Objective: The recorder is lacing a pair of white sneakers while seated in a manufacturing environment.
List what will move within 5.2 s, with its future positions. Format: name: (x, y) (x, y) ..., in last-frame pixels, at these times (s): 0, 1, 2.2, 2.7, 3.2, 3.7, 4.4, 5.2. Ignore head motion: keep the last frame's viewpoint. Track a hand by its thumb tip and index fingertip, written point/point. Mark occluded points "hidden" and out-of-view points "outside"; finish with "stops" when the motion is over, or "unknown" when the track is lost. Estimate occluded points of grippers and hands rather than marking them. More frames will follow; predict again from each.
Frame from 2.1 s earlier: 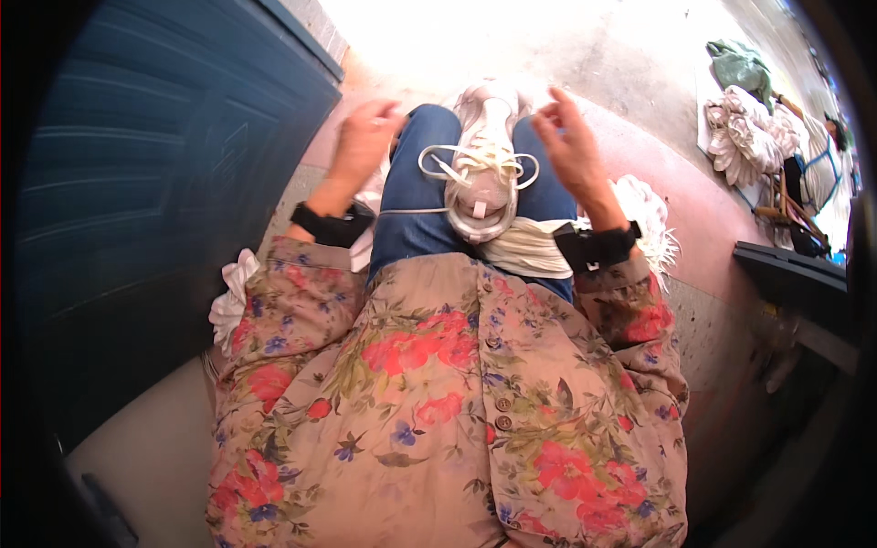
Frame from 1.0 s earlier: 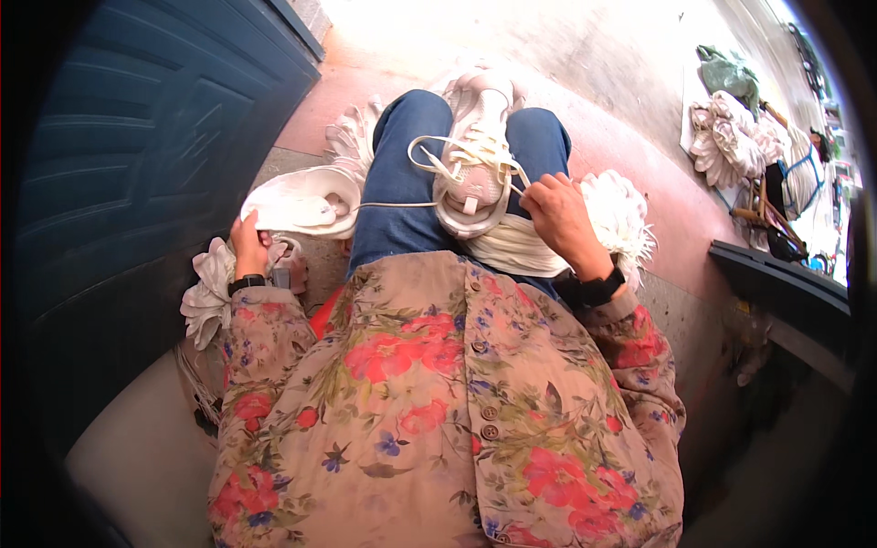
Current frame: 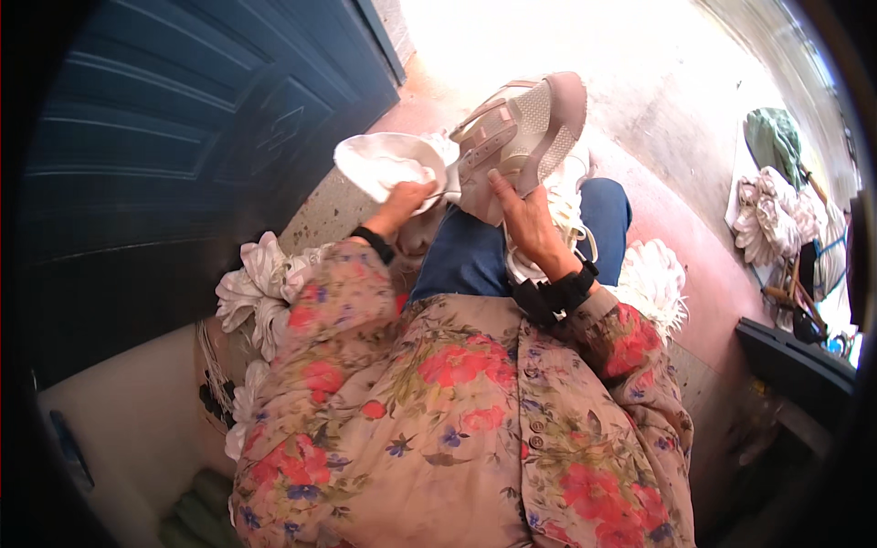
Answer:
white and pink mesh sneaker: (521, 141) (555, 208) (512, 89) (378, 10) (528, 196) (542, 203) (549, 203) (549, 205)
white cupped shoe upper: (391, 167) (460, 181) stops
left hand: (433, 185)/(430, 195) (521, 273)/(535, 260) (477, 161)/(464, 92) (413, 129)/(365, 74) (513, 250)/(518, 206) (516, 266)/(523, 248) (525, 215)/(513, 205) (549, 262)/(545, 261)
right hand: (496, 175)/(489, 171) (560, 249)/(529, 247) (578, 73)/(559, 63) outside (578, 208)/(556, 206) (571, 228)/(567, 225) (563, 224)/(581, 212) (558, 278)/(559, 277)

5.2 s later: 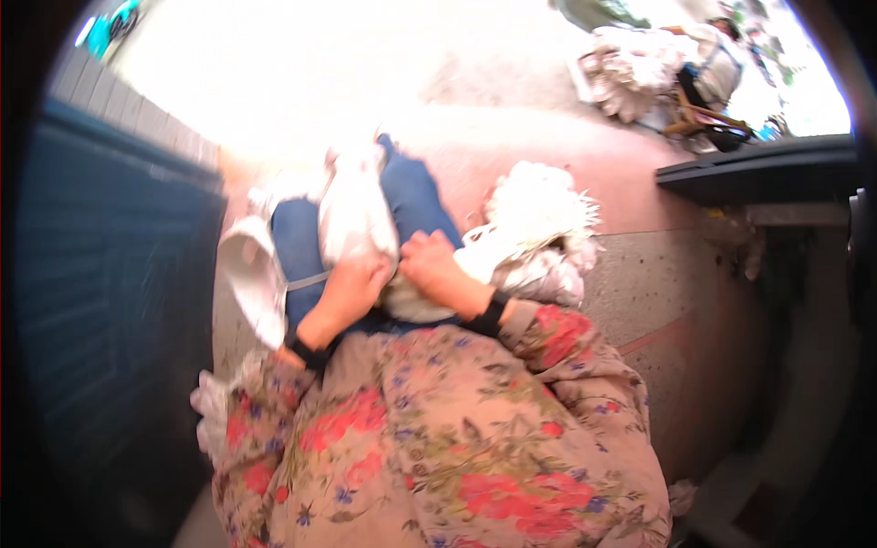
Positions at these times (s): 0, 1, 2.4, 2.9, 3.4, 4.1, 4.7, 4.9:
flat white shoelace: hidden (373, 237) (373, 195) (364, 190) (353, 191) (340, 191) (338, 190) (349, 191)
left hand: (386, 271)/(385, 270) (347, 240)/(348, 249) (353, 196)/(346, 194) (353, 191)/(348, 192) (347, 195)/(341, 189) (107, 219)/(112, 218) (74, 260)/(73, 248) (238, 200)/(240, 192)
right hand: (414, 274)/(414, 272) (407, 232)/(399, 216) (385, 195)/(382, 192) (376, 189)/(379, 192) (369, 189)/(368, 190) (461, 198)/(457, 194) (693, 150)/(685, 135) (473, 177)/(466, 175)

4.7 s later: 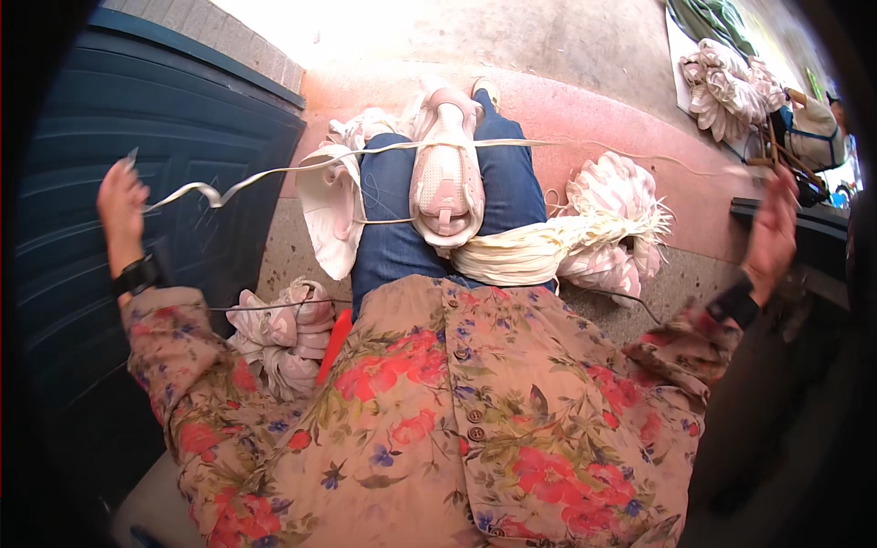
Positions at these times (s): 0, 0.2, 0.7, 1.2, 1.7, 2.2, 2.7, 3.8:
flat white shoelace: (445, 142) (442, 143) (453, 143) (451, 143) (453, 139) (462, 138) (580, 180) (447, 128)
left hand: (124, 181)/(124, 169) (319, 133)/(322, 126) (456, 147)/(457, 151) (453, 145)/(453, 150) (443, 145)/(438, 136) (458, 168)/(449, 168) (457, 121)/(462, 108) (428, 141)/(428, 142)
right hand: (775, 188)/(771, 170) (569, 155)/(561, 151) (479, 147)/(477, 147) (470, 150)/(469, 149) (461, 165)/(470, 155) (468, 167)/(466, 160) unknown

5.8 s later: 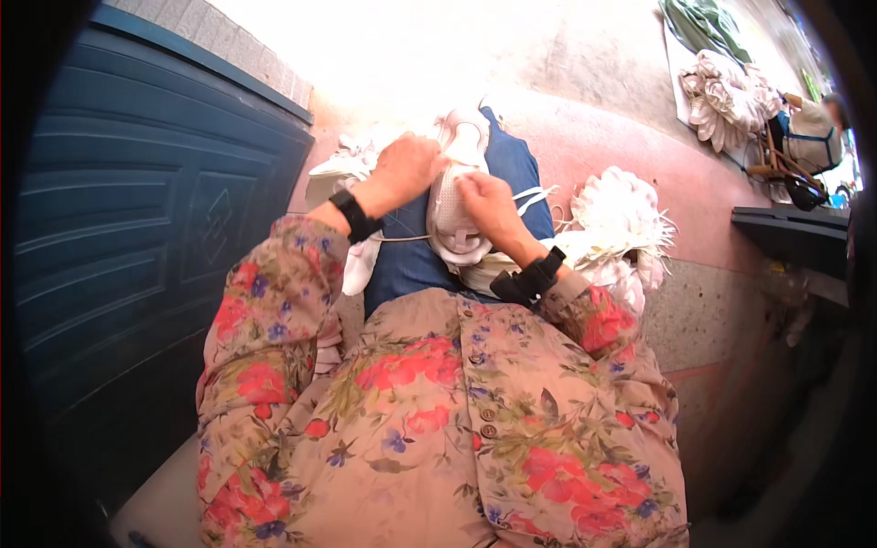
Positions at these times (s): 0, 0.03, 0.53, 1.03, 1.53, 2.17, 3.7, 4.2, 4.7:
flat white shoelace: (452, 164) (456, 167) (438, 169) (483, 211) (469, 181) (469, 170) (542, 102) (536, 104) (527, 95)
left hand: (444, 168)/(432, 159) (446, 171)/(435, 159) (436, 174)/(440, 170) (473, 223)/(479, 216) (464, 188)/(466, 197) (455, 169)/(453, 176) (467, 153)/(474, 151) (479, 150)/(481, 145) (451, 160)/(455, 160)
right hand: (461, 181)/(457, 181) (469, 175)/(466, 179) (450, 178)/(457, 181) (505, 225)/(502, 238) (490, 176)/(474, 179) (483, 165)/(471, 172) unknown

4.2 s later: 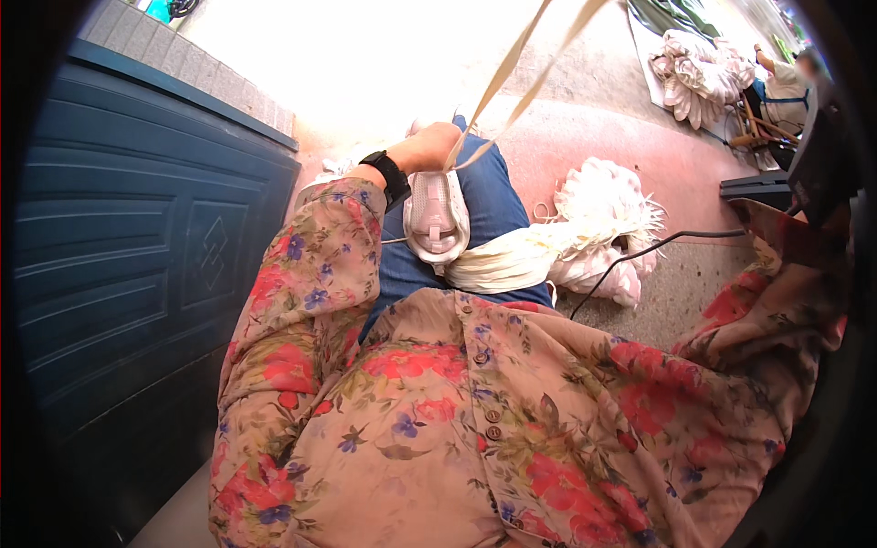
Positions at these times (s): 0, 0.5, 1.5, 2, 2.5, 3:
flat white shoelace: (500, 107) (479, 99) (432, 177) stops
left hand: (449, 160)/(451, 154) (418, 172)/(423, 171) (391, 167)/(391, 171) (418, 164)/(409, 162) (412, 157)/(411, 159) (391, 164)/(390, 173)

